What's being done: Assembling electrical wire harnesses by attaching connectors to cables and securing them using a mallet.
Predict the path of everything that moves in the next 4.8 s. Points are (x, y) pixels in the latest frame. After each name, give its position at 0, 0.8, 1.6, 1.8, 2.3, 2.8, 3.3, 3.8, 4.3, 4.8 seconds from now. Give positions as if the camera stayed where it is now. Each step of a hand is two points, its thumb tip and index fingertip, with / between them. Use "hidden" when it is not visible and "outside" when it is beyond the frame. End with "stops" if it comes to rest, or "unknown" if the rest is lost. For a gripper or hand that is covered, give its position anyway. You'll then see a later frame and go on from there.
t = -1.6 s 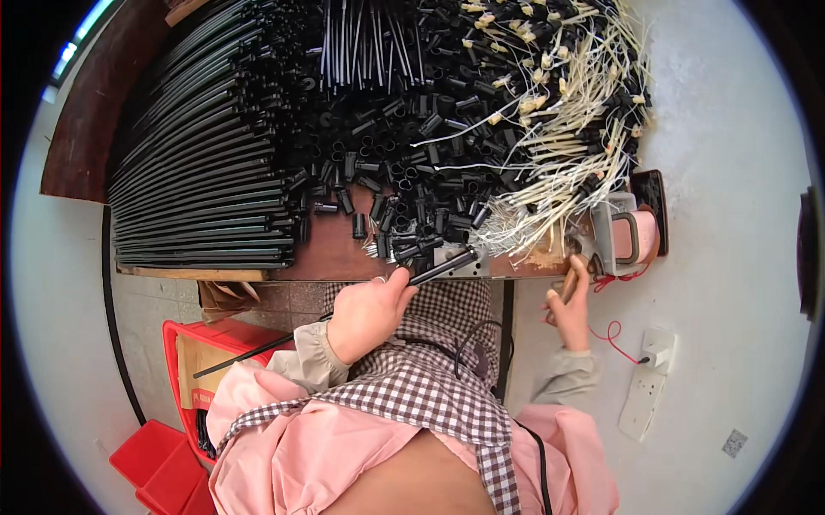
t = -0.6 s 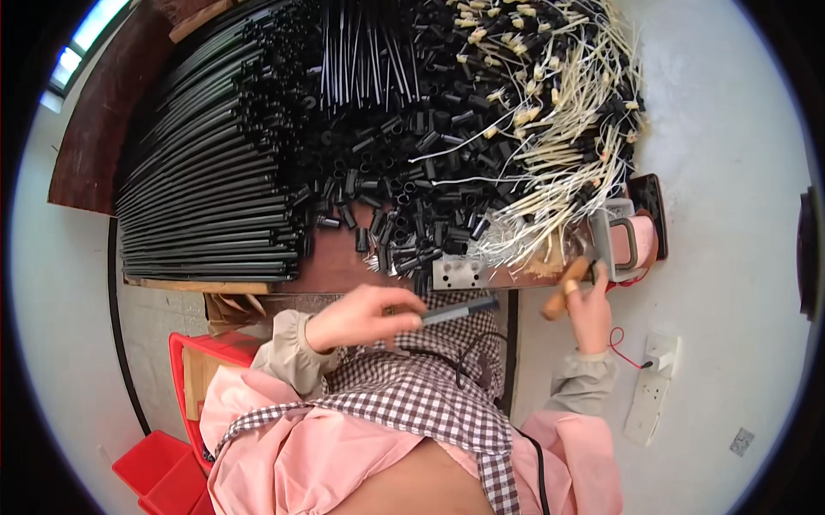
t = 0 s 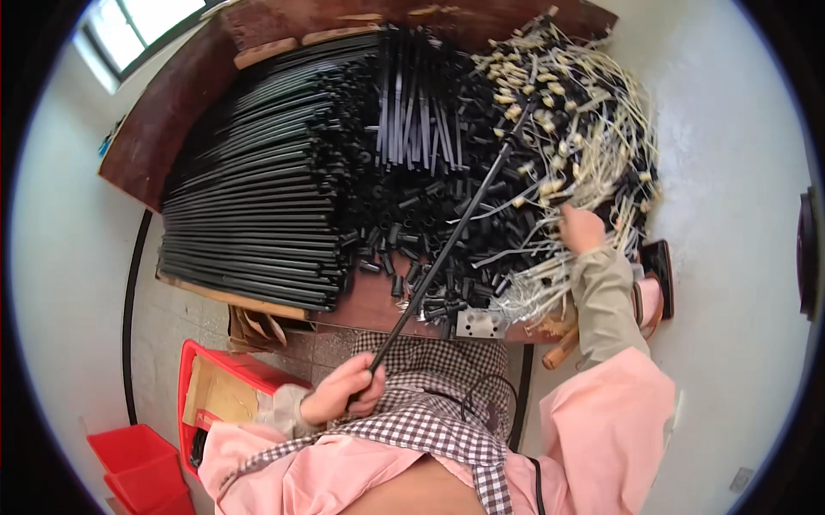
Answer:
long black tube: hidden hidden hidden hidden hidden (257, 188) (291, 232) (345, 361) (355, 391) (339, 393)
cream insert with black fitting and white cord: hidden (481, 263) (413, 329) (410, 340) (409, 386) (471, 322) (588, 311) (483, 338) (424, 371) hidden
left hand: (369, 373)/(377, 375) (497, 219)/(508, 232) (422, 316)/(433, 290) (421, 341)/(432, 330) (427, 403)/(436, 367) (276, 193)/(271, 178) (337, 259)/(357, 222) (412, 375)/(438, 327) (417, 391)/(425, 361) (363, 383)/(360, 381)
right hand: (565, 216)/(566, 207) (485, 312)/(479, 301) (426, 337)/(437, 343) (448, 328)/(463, 331) (440, 382)/(438, 372) (538, 342)/(542, 323) (663, 372)/(648, 339) (533, 341)/(526, 329) (431, 363)/(432, 349) (375, 267)/(381, 266)

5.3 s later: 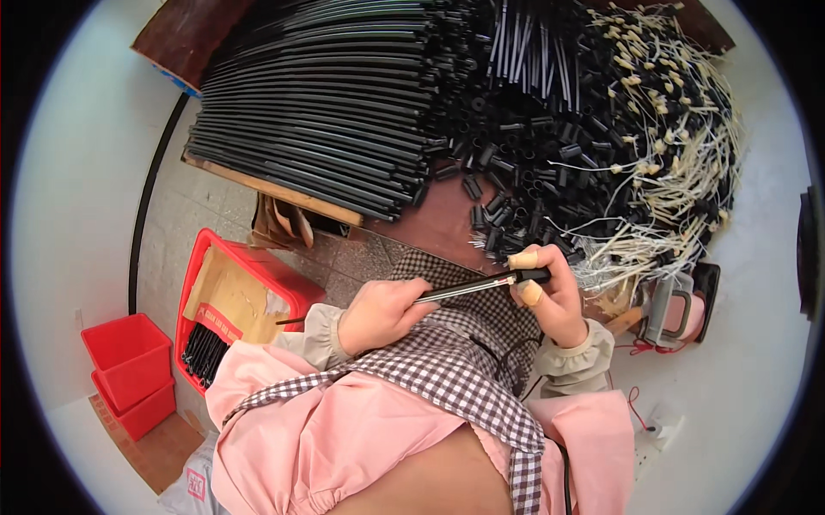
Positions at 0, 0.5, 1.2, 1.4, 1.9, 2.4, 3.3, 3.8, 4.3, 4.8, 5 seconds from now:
hammer with wooden handle: (625, 322) (625, 322) (625, 322) (625, 322) (625, 322) (594, 336) (628, 339) (653, 341) stops
long black tube: (406, 301) (360, 322) (409, 282) (411, 289) (413, 291) (414, 275) (577, 267) (580, 44) (552, 19) hidden hidden
cream insert with black fitting and white cord: hidden hidden hidden hidden hidden hidden hidden (608, 233) (576, 227) (607, 231) (566, 253)
black plastic end cap: (532, 274) (479, 315) (555, 277) (559, 280) (557, 278) (557, 283) (715, 232) hidden hidden hidden hidden
left hand: (434, 309)/(423, 298) (422, 330)/(409, 324) (504, 287)/(489, 280) (504, 289)/(491, 283) (504, 292)/(489, 285) (503, 289)/(490, 280) (439, 323)/(443, 311) (559, 106)/(543, 105) (561, 92)/(562, 71) (622, 180)/(632, 182) (592, 235)/(603, 214)
right hand: (512, 281)/(517, 263) (480, 245)/(482, 239) (584, 264)/(582, 259) (574, 273)/(573, 268) (582, 298)/(591, 279) (577, 362)/(608, 335) (653, 282)/(641, 263) (591, 288)/(581, 281) (563, 310)/(574, 295) (561, 305)/(573, 293) (558, 285)/(565, 264)

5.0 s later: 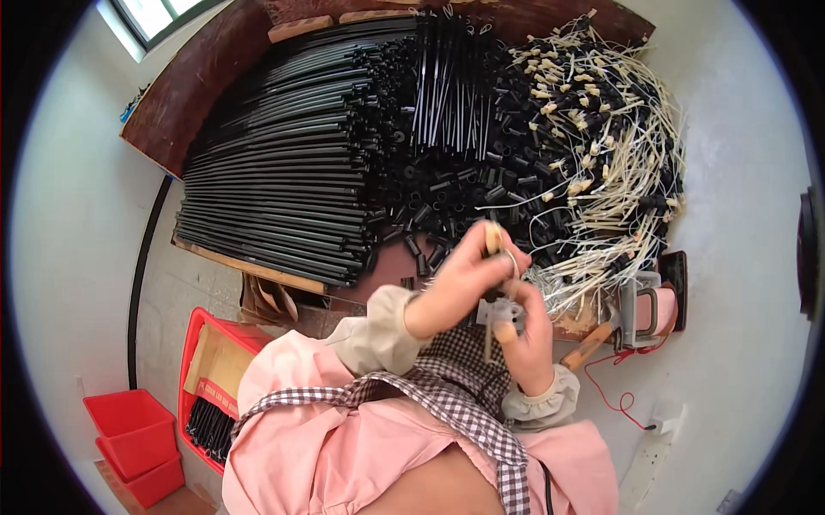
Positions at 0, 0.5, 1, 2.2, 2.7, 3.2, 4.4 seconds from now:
long black tube: hidden hidden hidden (288, 194) (338, 298) (380, 353) (372, 372)
cream insert with black fitting and white cord: (492, 283) (395, 313) (430, 340) (467, 332) (486, 321) (486, 343) hidden
left hand: (509, 261)/(520, 240) (424, 337)/(447, 312) (450, 334)/(462, 324) (311, 202)/(314, 186) (397, 310)/(436, 291) (441, 356)/(466, 318) (393, 375)/(382, 369)
right hand: (491, 312)/(498, 293) (652, 348)/(626, 325) (486, 332)/(495, 326) (529, 354)/(533, 336) (564, 337)/(570, 320) (507, 336)/(509, 324) (447, 345)/(451, 328)

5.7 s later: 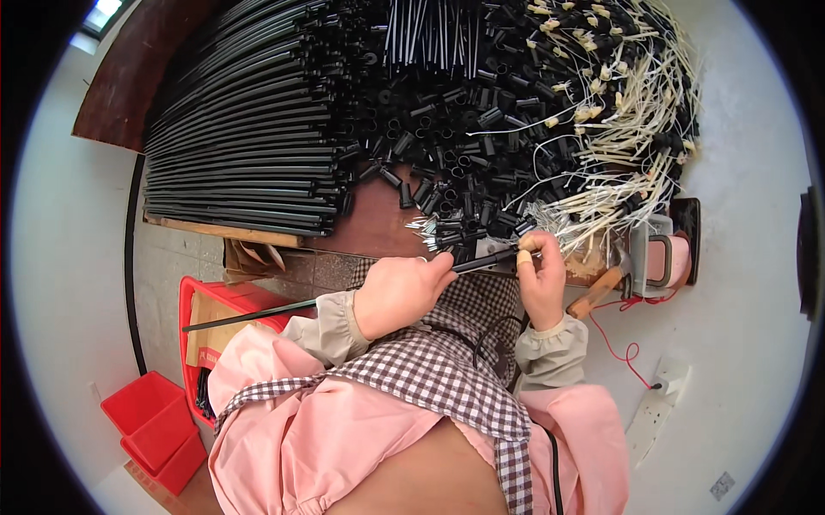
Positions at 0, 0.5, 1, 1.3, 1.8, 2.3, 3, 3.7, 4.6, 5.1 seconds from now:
hammer with wooden handle: (599, 288) (602, 284) (597, 344) (618, 295) (600, 287) stops
long black tube: (351, 295) (353, 306) (350, 280) (355, 280) (542, 200) outside hidden hidden hidden hidden
cream insert with black fitting and white cord: hidden hidden hidden hidden hidden (585, 176) (472, 313) (356, 287) (417, 278) (415, 333)
black plastic end cap: (507, 254) (503, 254) (506, 255) (507, 254) (685, 118) hidden hidden hidden hidden hidden
left hand: (452, 279)/(437, 273) (448, 277)/(434, 274) (446, 274)/(431, 267) (443, 270)/(435, 261) (393, 316)/(398, 302) (465, 78)/(455, 84) (473, 304)/(479, 294) (299, 203)/(315, 221) (424, 285)/(437, 255) (438, 361)/(441, 332)
right hand: (522, 254)/(524, 248) (588, 292)/(616, 270) (540, 314)/(554, 290) (606, 307)/(597, 297) (626, 163)/(618, 151) (559, 237)/(538, 237) (522, 273)/(467, 255) (596, 308)/(567, 327) (443, 295)/(441, 265) (455, 318)/(467, 312)

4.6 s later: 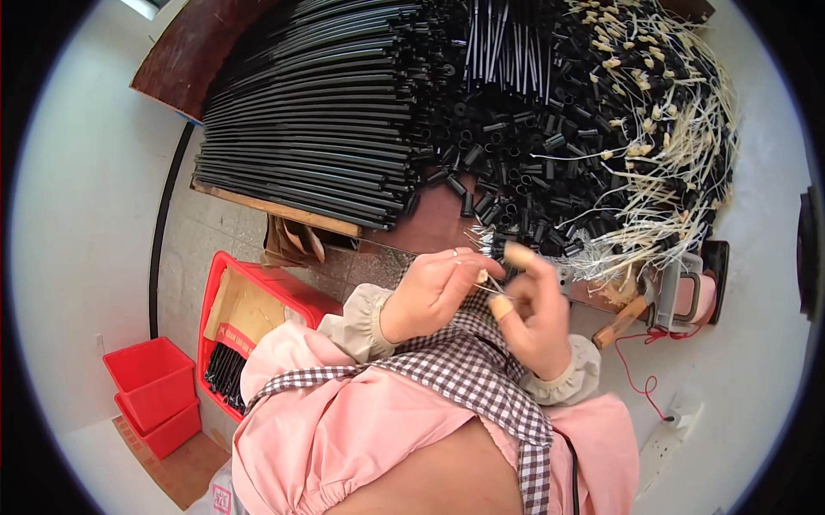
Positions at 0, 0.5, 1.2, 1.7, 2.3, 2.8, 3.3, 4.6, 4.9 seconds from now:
long black tube: hidden hidden (305, 90) (349, 147) (427, 314) (365, 400) (385, 364) (453, 311) (454, 309)
cream insert with black fitting and white cord: (474, 277) (469, 327) (498, 303) (613, 290) (439, 288) hidden hidden hidden hidden
black plastic end cap: hidden hidden hidden hidden hidden hidden hidden (602, 287) (599, 320)
left hand: (479, 284)/(495, 257) (489, 355)/(495, 328) (333, 87)/(337, 73) (438, 198)/(468, 178) (449, 322)/(441, 288) (378, 411)/(368, 398) (395, 381)/(386, 377) (484, 321)/(463, 309) (482, 331)/(461, 316)
right hand: (497, 295)/(500, 266) (507, 317)/(519, 313) (577, 324)/(586, 301) (686, 360)/(684, 320) (440, 278)/(441, 278) (324, 388)/(329, 360) (436, 151)/(444, 131) (591, 301)/(595, 265) (567, 328)/(585, 306)

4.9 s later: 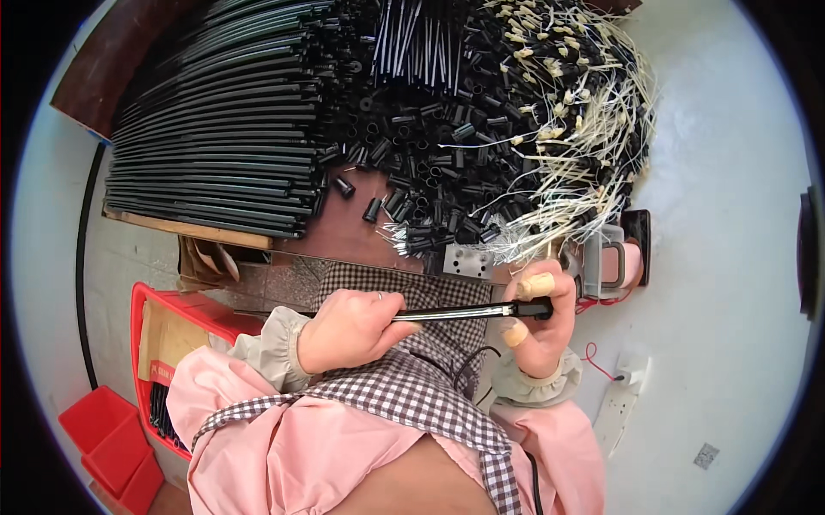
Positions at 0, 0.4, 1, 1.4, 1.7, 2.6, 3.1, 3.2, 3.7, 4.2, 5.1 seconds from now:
hammer with wooden handle: (562, 264) (562, 264) (562, 264) (562, 264) (562, 264) (557, 298) (568, 289) (579, 297) (614, 291) (614, 291) hidden
long black tube: (380, 315) (345, 326) (335, 298) (327, 299) (321, 296) (329, 298) (322, 290) (324, 292) (483, 209) outside hidden
cream insert with black fitting and white cord: hidden hidden hidden hidden hidden hidden hidden hidden hidden (547, 220) (374, 272)
black plastic end cap: (534, 309) (461, 302) (470, 265) (472, 264) (470, 262) (473, 264) (473, 262) (475, 266) (617, 127) hidden hidden
left hand: (413, 334)/(389, 322) (400, 327)/(381, 325) (412, 283)/(397, 278) (419, 285)/(404, 280) (419, 282)/(402, 277) (420, 281)/(403, 276) (416, 281)/(400, 272) (413, 285)/(405, 275) (340, 322)/(341, 311) (437, 54)/(426, 48) (387, 293)/(408, 269)
right hand: (502, 321)/(517, 297) (468, 286)/(474, 272) (509, 243)/(513, 235) (490, 263)/(490, 257) (493, 261)/(492, 256) (536, 308)/(554, 292) (546, 305)/(549, 293) (560, 308)/(559, 299) (600, 162)/(593, 153) (540, 238)/(525, 218) (506, 266)/(493, 271)

